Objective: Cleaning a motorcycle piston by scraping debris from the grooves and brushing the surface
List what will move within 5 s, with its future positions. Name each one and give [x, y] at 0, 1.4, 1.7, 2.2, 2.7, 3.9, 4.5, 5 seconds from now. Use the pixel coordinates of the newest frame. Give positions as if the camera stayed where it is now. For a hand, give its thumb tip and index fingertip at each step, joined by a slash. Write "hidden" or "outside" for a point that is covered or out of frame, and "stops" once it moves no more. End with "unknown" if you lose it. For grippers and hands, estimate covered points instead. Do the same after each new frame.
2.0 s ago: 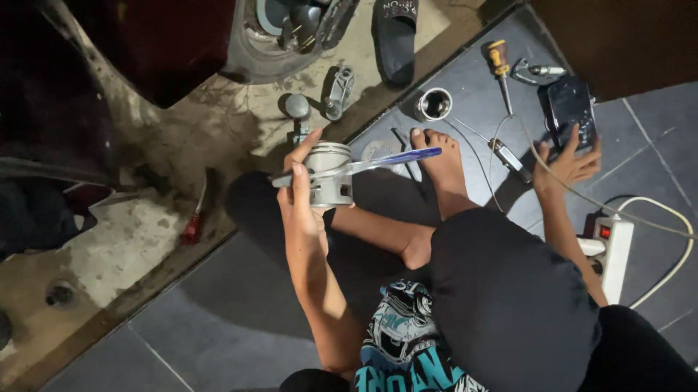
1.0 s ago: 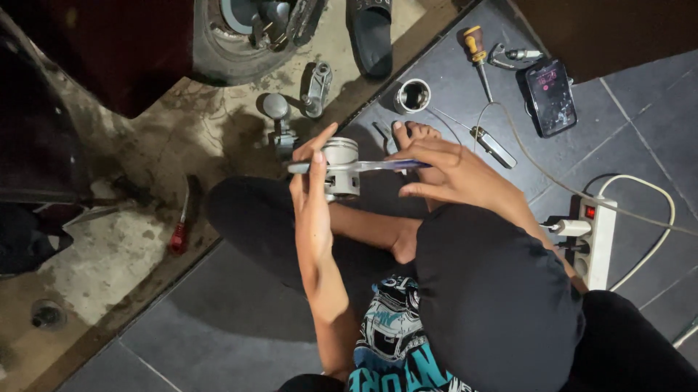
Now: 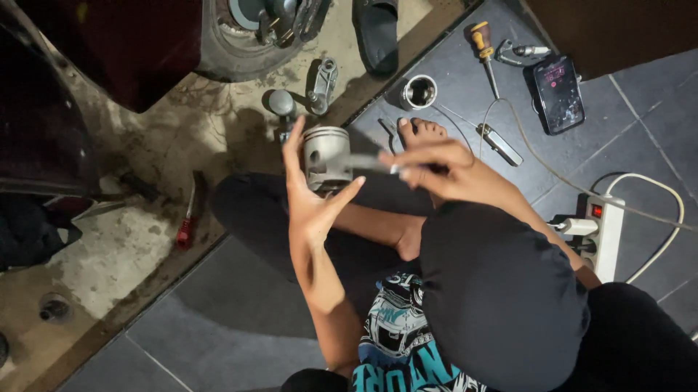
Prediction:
blue and clear toothbrush: [376, 163] [381, 161] [390, 141] [388, 146] [382, 160] [385, 158] [382, 156] [359, 172]
left hand: [362, 180]/[296, 116] [351, 182]/[305, 130] [352, 183]/[306, 131] [355, 183]/[310, 132] [357, 182]/[311, 132] [347, 182]/[302, 134] stops
right hand: [409, 167]/[386, 154] [400, 173]/[382, 157] [411, 164]/[391, 150] [408, 162]/[387, 145] [407, 167]/[389, 151] [405, 171]/[389, 163] [405, 157]/[392, 144] [397, 173]/[380, 167]

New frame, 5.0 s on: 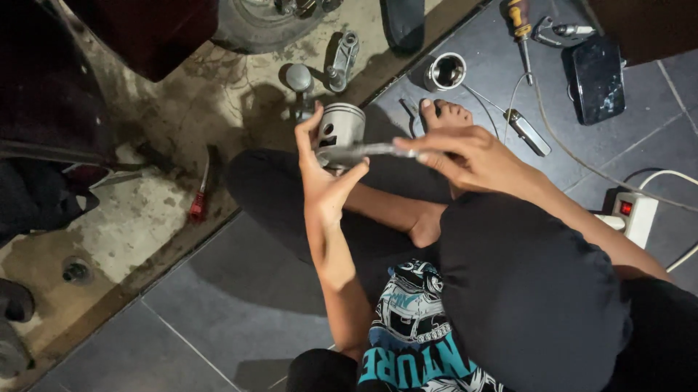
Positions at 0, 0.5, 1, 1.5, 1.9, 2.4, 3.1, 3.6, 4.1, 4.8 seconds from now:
silver metal piston: [340, 135] [345, 137] [342, 135] [343, 131] [352, 118] [347, 124] [353, 134] [363, 138] stops
blue and clear toothbrush: [382, 150] [397, 137] [400, 124] [396, 111] [391, 133] [395, 129] [377, 123] [394, 140] [395, 132] [393, 138]
left hand: [364, 160]/[321, 109] [369, 164]/[326, 112] [368, 155]/[321, 109] [357, 145]/[331, 120] [333, 125]/[356, 99] [322, 135]/[342, 104] [343, 143]/[343, 128] [346, 121]/[355, 120] [348, 119]/[355, 124] [351, 125]/[357, 127]
right hand: [422, 154]/[404, 146] [421, 151]/[403, 135] [421, 143]/[404, 131] [417, 139]/[399, 120] [414, 143]/[401, 127] [415, 139]/[397, 123] [396, 136]/[383, 124] [410, 152]/[397, 133] [405, 149]/[399, 134] [399, 149]/[394, 138]

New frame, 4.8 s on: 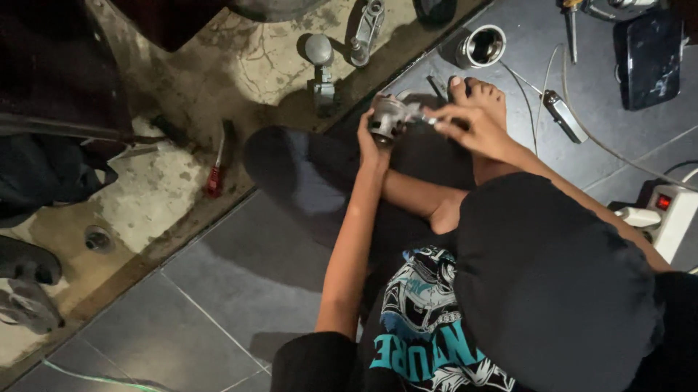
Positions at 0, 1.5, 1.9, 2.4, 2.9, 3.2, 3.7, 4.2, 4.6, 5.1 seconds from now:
blue and clear toothbrush: [423, 115] [423, 104] [422, 121] [423, 120] [420, 124] [419, 125] [418, 129] [428, 119] [426, 123] [422, 121]
right hand: [430, 128]/[424, 115] [430, 134]/[424, 117] [438, 126]/[433, 116] [434, 126]/[432, 110] [437, 127]/[434, 115] [438, 131]/[433, 118] [436, 132]/[433, 117] [435, 121]/[426, 108] [442, 119]/[434, 103] [441, 125]/[431, 106]

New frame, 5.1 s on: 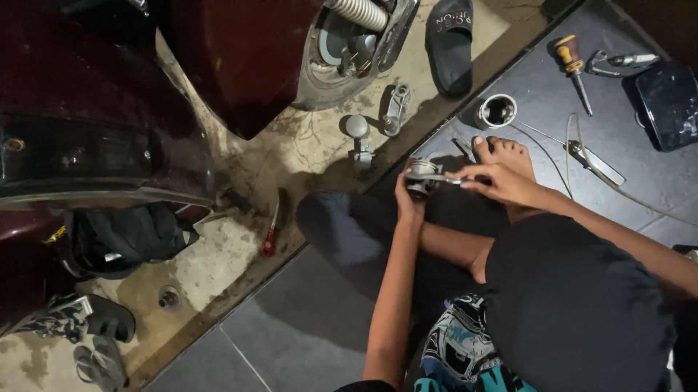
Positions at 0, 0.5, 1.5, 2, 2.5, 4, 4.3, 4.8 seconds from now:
blue and clear toothbrush: [445, 179] [532, 131] [513, 124] [451, 177] [439, 190] [449, 177] [446, 179] [452, 167]
right hand: [462, 181]/[451, 166] [526, 134]/[545, 111] [500, 134]/[509, 119] [464, 179]/[445, 164] [463, 183]/[445, 173] [471, 179]/[456, 165] [469, 186]/[454, 172] [471, 180]/[458, 168]

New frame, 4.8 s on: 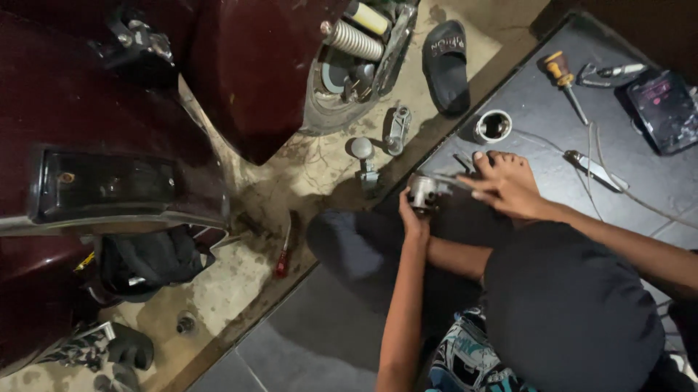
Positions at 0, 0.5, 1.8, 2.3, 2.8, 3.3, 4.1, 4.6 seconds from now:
silver metal piston: [423, 194] [425, 190] [424, 192] [425, 191] [428, 188] [494, 140] [637, 226] [652, 232]
blue and clear toothbrush: [456, 183] [451, 199] [459, 179] [457, 179] [461, 181] [565, 148] [671, 294] [650, 302]
left hand: [410, 181]/[415, 187] [410, 177]/[417, 184] [408, 185]/[418, 183] [409, 184]/[419, 181] [413, 185]/[412, 170] [477, 125]/[479, 89] [675, 302]/[677, 164] outside/[696, 183]
right hand: [475, 195]/[462, 184] [469, 197]/[453, 187] [474, 190]/[467, 169] [472, 189]/[469, 165] [479, 187]/[461, 173] [599, 185]/[586, 148] outside outside

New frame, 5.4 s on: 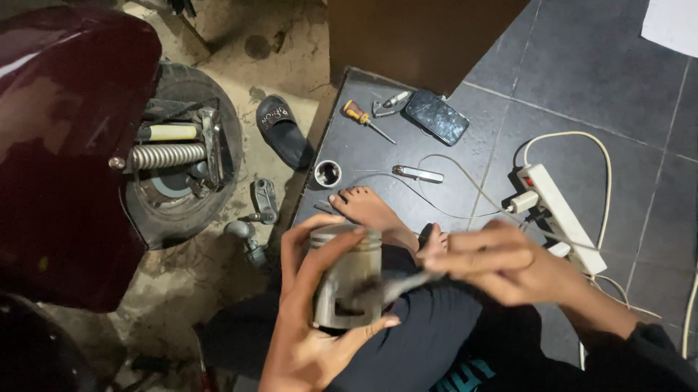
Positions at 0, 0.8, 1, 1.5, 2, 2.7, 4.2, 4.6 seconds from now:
silver metal piston: [348, 278] [360, 271] [364, 269] [364, 271] [367, 271] [363, 274] [358, 271] [358, 273]
blue and clear toothbrush: [420, 279] [437, 243] [432, 271] [430, 248] [430, 288] [438, 264] [431, 267] [436, 244]
left hand: [396, 313]/[363, 234] [404, 310]/[382, 231] [406, 317]/[387, 233] [407, 317]/[387, 231] [404, 307]/[382, 230] [404, 315]/[384, 234] [399, 316]/[378, 232] [399, 313]/[377, 231]
right hand: [460, 272]/[428, 261] [471, 249]/[448, 243] [468, 268]/[439, 259] [462, 263]/[441, 250] [464, 269]/[436, 262] [466, 260]/[450, 244] [460, 264]/[443, 260] [463, 254]/[438, 238]

